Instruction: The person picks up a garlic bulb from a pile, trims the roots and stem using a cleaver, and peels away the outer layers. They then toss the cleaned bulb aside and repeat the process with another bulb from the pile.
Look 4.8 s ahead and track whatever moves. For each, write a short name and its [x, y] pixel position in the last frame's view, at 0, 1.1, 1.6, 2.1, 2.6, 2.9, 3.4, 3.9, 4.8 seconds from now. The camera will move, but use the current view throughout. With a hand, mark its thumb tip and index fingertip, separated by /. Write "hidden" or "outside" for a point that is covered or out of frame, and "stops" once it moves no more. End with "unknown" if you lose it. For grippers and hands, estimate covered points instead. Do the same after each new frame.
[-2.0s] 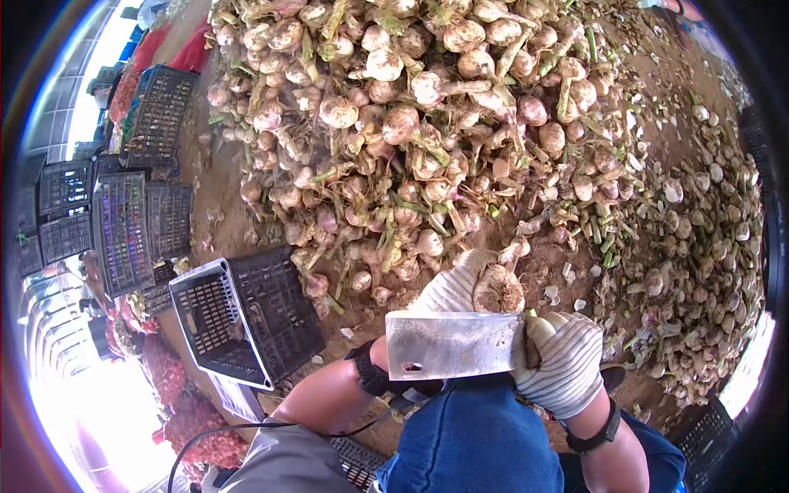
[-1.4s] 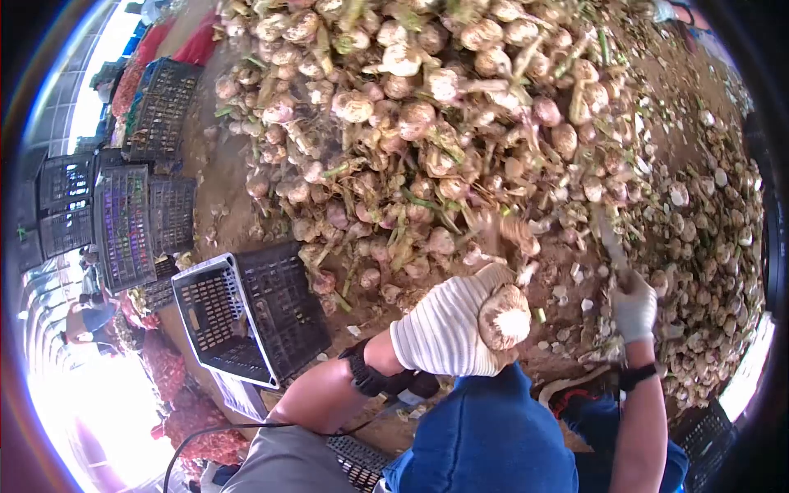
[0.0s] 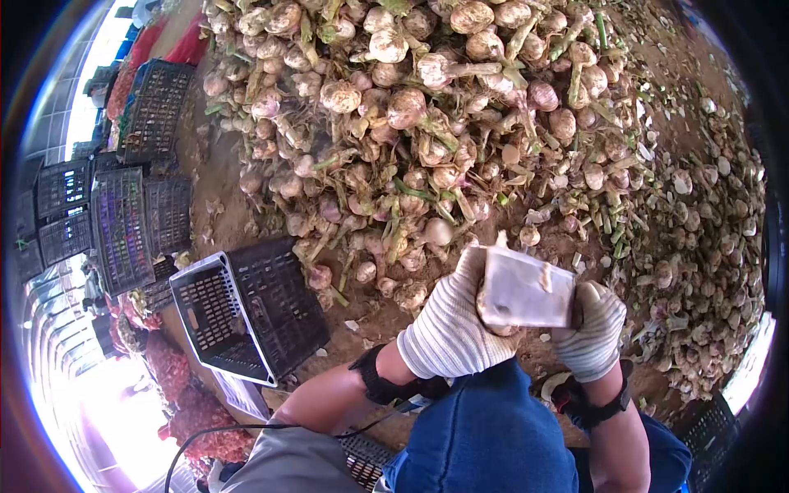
steel cleaver: [528, 291] [488, 330] [593, 317] [606, 220] [590, 280] [662, 254] [618, 293] [569, 287] [479, 385]
garlic bulb with pale stem: [493, 319] [513, 280] [501, 268] [485, 253] [469, 247] [594, 258] hidden hidden hidden
large garlic bulb: [411, 293] [411, 293] [411, 293] hidden hidden hidden [420, 292] [510, 275] [522, 300]
left hand: [508, 272]/[518, 247] [480, 237]/[532, 245] [527, 300]/[507, 228] [529, 297]/[526, 243] [509, 286]/[498, 231] [463, 284]/[456, 258] [436, 302]/[404, 277] [490, 291]/[512, 222] [524, 271]/[555, 266]
right hand: [565, 303]/[571, 304] [544, 313]/[554, 320] [580, 309]/[580, 308] [544, 288]/[538, 279] [550, 324]/[544, 307] [631, 276]/[624, 276] [586, 330]/[588, 323] [558, 324]/[564, 310] [553, 361]/[572, 350]

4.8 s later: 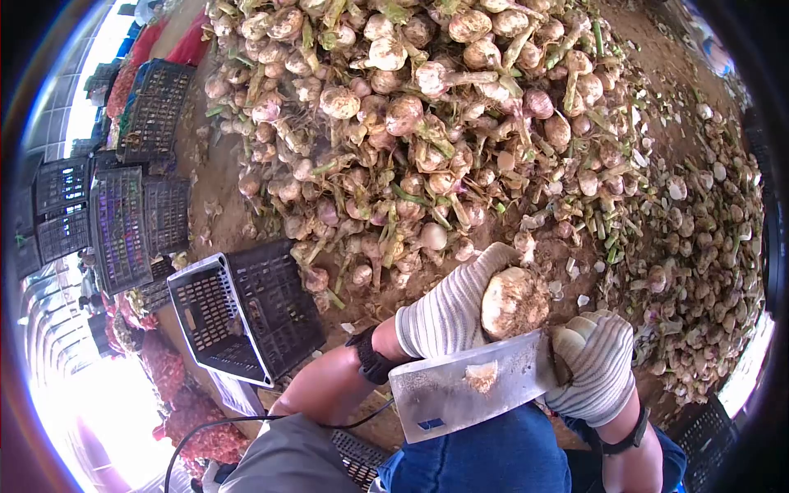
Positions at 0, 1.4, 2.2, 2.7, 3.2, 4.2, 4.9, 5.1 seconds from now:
steel cleaver: [472, 386] [571, 326] [514, 349] [565, 302] [573, 327] [608, 261] [623, 223] [626, 244]
large garlic bulb: [514, 303] [511, 294] [524, 295] [517, 312] [527, 282] [505, 305] [498, 261] [496, 266]
left hand: [516, 275]/[547, 270] [518, 332]/[535, 275] [519, 236]/[557, 275] [516, 250]/[557, 291] [495, 223]/[555, 250] [486, 278]/[525, 284] [498, 316]/[491, 224] [492, 317]/[498, 231]
right hand: [544, 363]/[562, 352] [579, 315]/[590, 306] [569, 324]/[578, 317] [600, 291]/[606, 289] [557, 329]/[571, 310] [616, 287]/[618, 289] [556, 298]/[556, 287] [544, 304]/[545, 295]

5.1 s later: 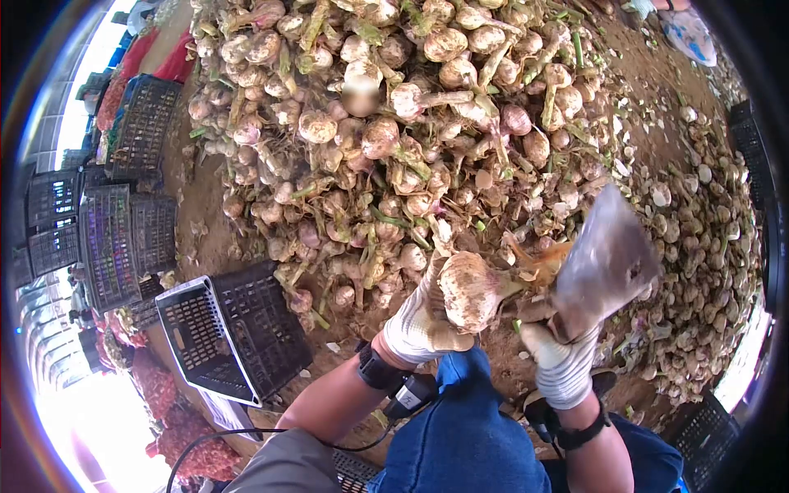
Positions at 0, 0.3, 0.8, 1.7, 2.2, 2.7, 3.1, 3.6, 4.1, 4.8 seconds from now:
steel cleaver: [604, 261] [596, 303] [678, 292] [558, 241] [430, 364] [516, 268] [547, 315] [437, 384] [482, 354] [473, 357]
large garlic bulb: [470, 291] [463, 287] [691, 246] hidden hidden hidden hidden hidden hidden hidden
brownish garlic bulb: hidden hidden hidden [490, 315] [469, 308] [464, 328] [465, 307] [487, 311] [485, 300] [489, 307]
left hand: [465, 342]/[472, 255] [460, 316]/[482, 257] [381, 274]/[359, 260] [512, 361]/[497, 266] [478, 302]/[489, 273] [489, 353]/[482, 286] [490, 344]/[473, 258] [502, 321]/[493, 269] [485, 314]/[488, 267] [466, 261]/[508, 282]
right hand: [521, 325]/[522, 316] [546, 334]/[543, 321] [649, 296]/[642, 298] [524, 319]/[520, 300] [498, 354]/[514, 362] [547, 312]/[556, 307] [538, 336]/[539, 330] [507, 363]/[526, 357] [525, 345]/[546, 342] [527, 331]/[537, 337]

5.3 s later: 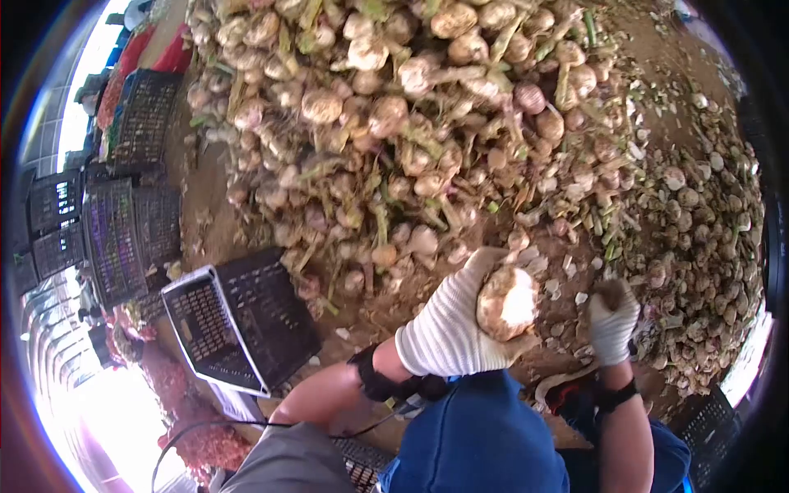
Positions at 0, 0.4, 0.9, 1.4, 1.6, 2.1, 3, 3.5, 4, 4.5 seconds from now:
steel cleaver: [611, 293] [611, 268] [608, 251] [592, 224] [691, 264] [616, 292] [606, 305] [601, 302] [543, 307] [447, 382]
brownish garlic bulb: [507, 302] [481, 274] [473, 285] [512, 292] [644, 237] hidden hidden hidden hidden hidden
tiny garlic bulb with green stem: hidden hidden hidden hidden hidden [422, 307] [222, 346] hidden hidden hidden
orange-tinted garlic bulb: [383, 255] [383, 255] [383, 255] [383, 255] [383, 255] [383, 255] [393, 264] [401, 272] [475, 296] [493, 313]
left hand: [528, 353]/[520, 256] [502, 316]/[492, 238] [485, 306]/[488, 247] [513, 328]/[526, 253] [468, 290]/[457, 259] [429, 321]/[417, 303] [387, 278]/[380, 252] [428, 281]/[403, 241] [492, 319]/[497, 258] [503, 328]/[511, 271]
right hand: [597, 297]/[598, 285] [548, 330]/[542, 321] [537, 317]/[533, 297] [575, 276]/[561, 275] [665, 261]/[649, 266] [585, 326]/[587, 315] [577, 332]/[578, 325] [565, 336]/[566, 330] [546, 340]/[549, 329] [535, 354]/[549, 365]

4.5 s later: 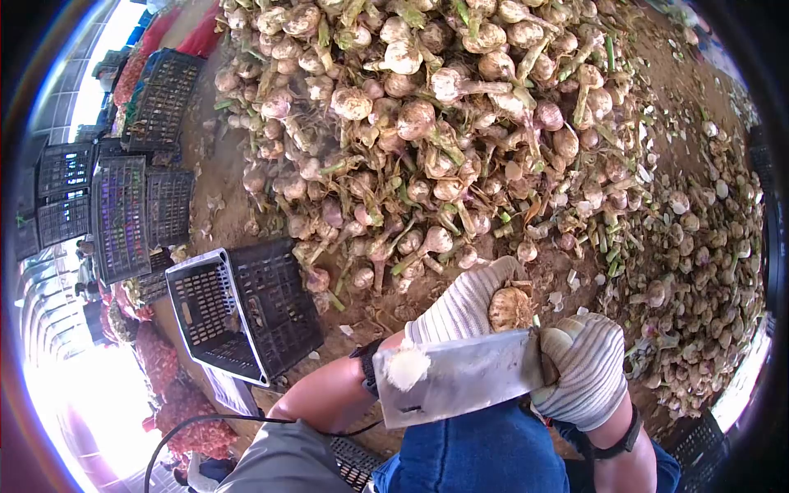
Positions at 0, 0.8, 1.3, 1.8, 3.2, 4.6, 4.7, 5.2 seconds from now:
steel cleaver: [460, 376] [620, 299] [621, 248] [597, 308] [511, 336] [572, 309] [608, 292] [596, 249]
orange-tinted garlic bulb: [509, 309] [511, 304] [515, 276] [495, 276] hidden hidden hidden hidden
small garlic bulb with thin stem: [466, 256] [466, 256] hidden hidden [524, 281] [524, 290] [503, 266] [503, 274]
left hand: [518, 324]/[527, 273] [531, 345]/[534, 270] [539, 319]/[525, 251] [520, 312]/[515, 255] [522, 279]/[543, 272] [535, 313]/[533, 255] [539, 307]/[527, 244] [526, 311]/[520, 250]
right hand: [543, 352]/[557, 363] [598, 324]/[599, 313] [550, 321]/[549, 312] [545, 344]/[545, 328] [567, 335]/[572, 330] [563, 336]/[562, 318] [553, 340]/[552, 326] [541, 315]/[540, 307]

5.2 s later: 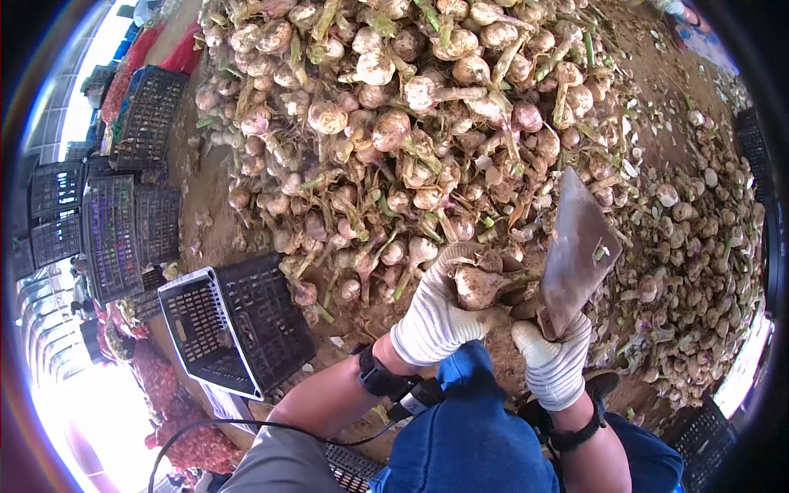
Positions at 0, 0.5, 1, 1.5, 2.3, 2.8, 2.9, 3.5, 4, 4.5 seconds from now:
steel cleaver: [577, 253] [602, 259] [593, 303] [496, 234] [686, 261] [607, 293] [594, 295] [599, 309] [582, 293] [456, 357]
small garlic bulb with thin stem: [477, 286] [507, 302] hidden hidden hidden hidden hidden hidden hidden hidden
small garlic bulb with stalk: hidden hidden hidden hidden [383, 266] [195, 334] [210, 344] hidden hidden hidden
round pale garlic bulb: hidden hidden hidden hidden hidden hidden hidden [322, 249] [495, 301] [494, 298]
left hand: [506, 320]/[496, 259] [515, 320]/[521, 274] [435, 287]/[426, 268] [403, 260]/[378, 239] [396, 277]/[381, 258] [229, 326]/[238, 321] [291, 297]/[295, 293] [353, 261]/[350, 247] [508, 368]/[496, 241] [476, 251]/[539, 281]
right hand: [522, 323]/[521, 315] [558, 316]/[553, 306] [581, 306]/[586, 296] [501, 278]/[512, 264] [646, 289]/[659, 276] [587, 334]/[601, 314] [573, 337]/[586, 317] [567, 348]/[579, 326] [546, 347]/[550, 337] [522, 362]/[538, 358]

